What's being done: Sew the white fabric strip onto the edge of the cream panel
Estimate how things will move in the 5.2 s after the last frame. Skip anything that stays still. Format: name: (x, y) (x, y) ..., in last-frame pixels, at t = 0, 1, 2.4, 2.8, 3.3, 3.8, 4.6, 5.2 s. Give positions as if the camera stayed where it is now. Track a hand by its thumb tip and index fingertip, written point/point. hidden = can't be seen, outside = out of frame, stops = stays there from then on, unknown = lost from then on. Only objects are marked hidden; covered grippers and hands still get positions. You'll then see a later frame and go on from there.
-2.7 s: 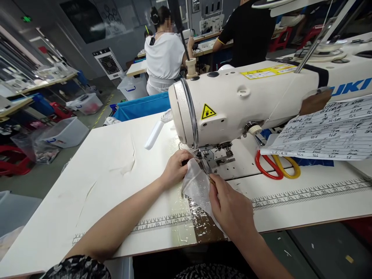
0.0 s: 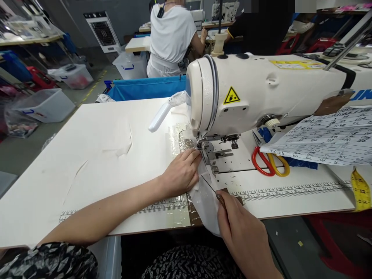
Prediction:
wooden-handled awl: (218, 196) (209, 181) (239, 197) (239, 196) (236, 198) (206, 189) (199, 169) (182, 188)
sheer white fabric panel: (205, 198) (201, 184) (192, 155) (188, 148) (186, 141) (185, 137) (184, 132) (178, 134)
left hand: (198, 170)/(205, 157) (198, 171)/(202, 158) (200, 174)/(203, 161) (200, 177)/(203, 162) (200, 174)/(202, 158) (197, 165)/(200, 156) (193, 162)/(199, 153) (116, 169)/(120, 156)
right hand: (224, 203)/(216, 195) (215, 186)/(208, 180) (231, 202)/(226, 194) (232, 200)/(227, 193) (232, 202)/(229, 191) (200, 182)/(197, 173) (202, 176)/(199, 164) unknown

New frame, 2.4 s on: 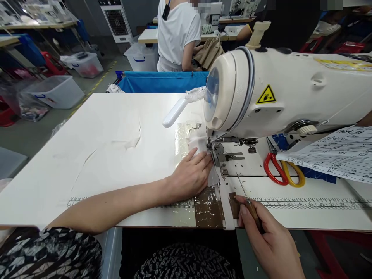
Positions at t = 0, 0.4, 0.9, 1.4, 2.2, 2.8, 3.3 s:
wooden-handled awl: (249, 204) (250, 203) (248, 205) (216, 192) (208, 170) (191, 188) (173, 206)
sheer white fabric panel: (202, 155) (199, 147) (198, 140) (197, 135) (196, 131) (191, 131) (191, 131)
sheer white fabric panel: (116, 141) (116, 141) (116, 141) (116, 141) (116, 141) (119, 146) (111, 170)
left hand: (209, 176)/(212, 162) (209, 178)/(213, 163) (208, 175)/(212, 159) (207, 166)/(210, 157) (202, 163)/(208, 153) (124, 161)/(129, 148) (80, 229)/(95, 220)
right hand: (242, 208)/(235, 199) (242, 206)/(235, 198) (243, 208)/(240, 196) (210, 184)/(207, 174) (212, 178)/(209, 165) unknown

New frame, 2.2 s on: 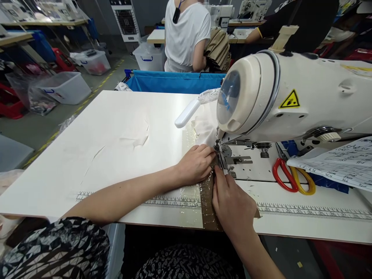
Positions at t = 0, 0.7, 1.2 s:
wooden-handled awl: (216, 172) (199, 189) (182, 206)
sheer white fabric panel: (123, 139) (122, 145) (110, 171)
left hand: (210, 164)/(216, 155) (132, 159)/(137, 146) (90, 223)/(105, 215)

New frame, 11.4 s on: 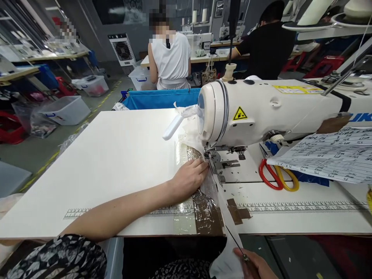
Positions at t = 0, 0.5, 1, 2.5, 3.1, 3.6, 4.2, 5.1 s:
wooden-handled awl: hidden hidden (242, 224) (226, 189) (210, 191) (225, 189) (218, 177) (218, 175)
sheer white fabric panel: (226, 221) (226, 221) (222, 217) (210, 200) (198, 198) (206, 190) (204, 184) (204, 183)
left hand: (203, 173)/(211, 170) (196, 170)/(209, 166) (203, 165)/(208, 164) (200, 168)/(207, 166) (205, 165)/(204, 168) (204, 160)/(204, 163) stops

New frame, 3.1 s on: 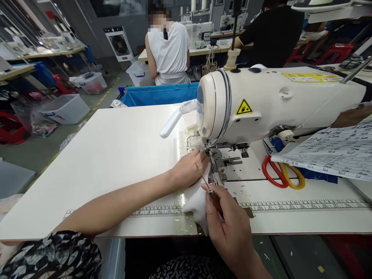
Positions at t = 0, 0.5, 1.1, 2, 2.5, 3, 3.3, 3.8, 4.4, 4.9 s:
wooden-handled awl: (210, 191) (227, 188) (219, 176) (219, 174) (219, 174) (218, 175) (229, 213) (228, 218) (223, 205) (222, 196)
sheer white fabric panel: (199, 198) (207, 189) (205, 183) (205, 182) (204, 182) (205, 186) (210, 202) stops
left hand: (206, 163)/(205, 166) (205, 158)/(205, 161) (208, 158)/(205, 161) (207, 158)/(205, 159) (205, 156)/(202, 160) (210, 163)/(212, 164) (204, 167)/(210, 167) (204, 176)/(212, 167) (205, 176)/(212, 164) (206, 180)/(213, 165)
right hand: (210, 199)/(201, 188) (227, 192)/(223, 183) (225, 182)/(219, 174) (225, 181)/(218, 173) (226, 180)/(219, 173) (224, 181)/(220, 173) (233, 219)/(226, 208) (232, 228)/(226, 211) (230, 213)/(222, 201) (231, 202)/(222, 194)

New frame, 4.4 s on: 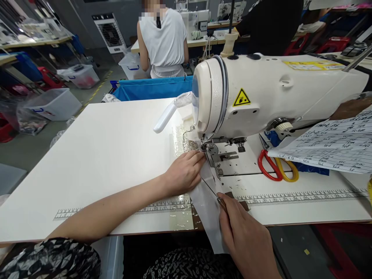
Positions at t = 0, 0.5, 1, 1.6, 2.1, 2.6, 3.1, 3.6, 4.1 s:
wooden-handled awl: (219, 200) (218, 191) (214, 188) (210, 178) (214, 190) (241, 202) (243, 202) (243, 204) (211, 194)
sheer white fabric panel: (206, 198) (208, 197) (208, 193) (202, 181) (199, 167) (196, 153) (194, 149) (191, 144) (189, 139)
left hand: (201, 171)/(209, 159) (203, 175)/(209, 160) (204, 178)/(210, 163) (199, 166)/(204, 155) (206, 177)/(207, 164) (207, 177)/(207, 163) (205, 179)/(207, 165) (205, 177)/(206, 162) (202, 169)/(202, 161)
right hand: (225, 208)/(218, 196) (227, 197)/(218, 189) (223, 192)/(214, 184) (215, 183)/(210, 179) (216, 194)/(209, 187) (236, 206)/(229, 195) (237, 206)/(231, 196) (239, 206)/(238, 189) (206, 189)/(201, 181)

